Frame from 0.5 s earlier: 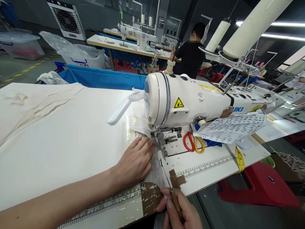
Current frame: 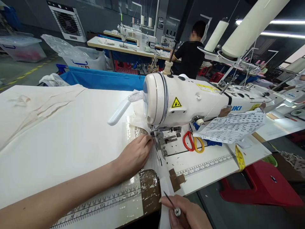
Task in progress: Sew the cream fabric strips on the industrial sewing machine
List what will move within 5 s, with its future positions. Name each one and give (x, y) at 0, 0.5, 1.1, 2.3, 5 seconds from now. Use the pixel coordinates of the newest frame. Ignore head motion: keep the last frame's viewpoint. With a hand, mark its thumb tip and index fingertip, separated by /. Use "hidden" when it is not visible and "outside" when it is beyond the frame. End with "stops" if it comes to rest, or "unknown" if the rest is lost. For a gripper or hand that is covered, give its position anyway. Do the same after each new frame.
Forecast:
sheer cream fabric piece: (161, 173) (153, 174) (157, 161) (156, 161) (163, 186)
left hand: (150, 147)/(153, 142) (150, 138)/(151, 140) (152, 138)/(151, 140) (153, 135)/(148, 139) (148, 145)/(156, 144)

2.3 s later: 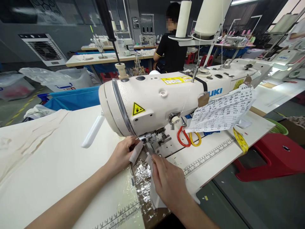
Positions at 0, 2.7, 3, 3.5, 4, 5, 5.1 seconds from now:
wooden-handled awl: (153, 160) hidden (168, 180) (161, 169) (159, 166) (158, 164) (155, 162)
sheer cream fabric piece: (150, 169) (160, 196) (156, 196) (152, 191) (149, 187) (145, 174) (142, 173)
left hand: (142, 142)/(140, 147) (138, 154)/(147, 151) (137, 154)/(145, 148) (136, 154)/(145, 148) (138, 156)/(145, 149) (140, 146)/(142, 149) (140, 145)/(141, 149)

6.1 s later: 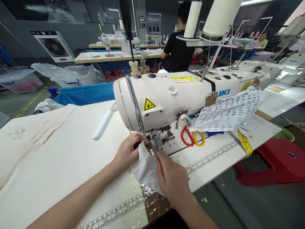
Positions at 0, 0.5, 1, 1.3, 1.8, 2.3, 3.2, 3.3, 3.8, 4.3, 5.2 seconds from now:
wooden-handled awl: (156, 156) (157, 155) (157, 155) (162, 174) (170, 188) (168, 180) (159, 172) (159, 171) (156, 164) (158, 175) (184, 174)
sheer cream fabric piece: (146, 168) (146, 167) (148, 168) (149, 179) (155, 188) (158, 185) (155, 174) (154, 173) (150, 164) (147, 149) (138, 139)
left hand: (146, 142)/(145, 145) (145, 141)/(144, 144) (143, 143)/(149, 146) (142, 149)/(152, 149) (144, 159)/(153, 149) (147, 159)/(152, 146) (150, 165)/(154, 149) (150, 164)/(154, 149) (146, 156)/(150, 144) (152, 163)/(154, 149) (150, 166)/(153, 151)
right hand: (160, 160)/(156, 153) (160, 161)/(156, 153) (160, 160)/(156, 151) (167, 181)/(160, 169) (177, 196)/(167, 182) (177, 187)/(166, 177) (168, 178)/(159, 171) (167, 177)/(158, 170) (162, 170)/(155, 164) (164, 181)/(156, 172) (179, 179)/(174, 174)

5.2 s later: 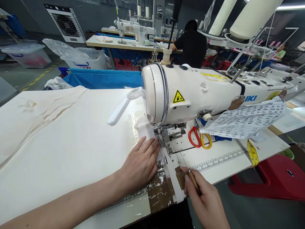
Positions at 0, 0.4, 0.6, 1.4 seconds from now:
wooden-handled awl: (190, 173) (189, 172) (188, 172) (155, 157)
sheer cream fabric piece: (147, 132) (146, 130) (146, 129) (142, 126)
left hand: (157, 160)/(161, 145) (158, 161)/(161, 146) (158, 160)/(160, 145) (153, 150)/(157, 141)
right hand: (185, 177)/(179, 171) (184, 177)/(179, 168) (187, 177)/(184, 162) (159, 162)/(155, 155)

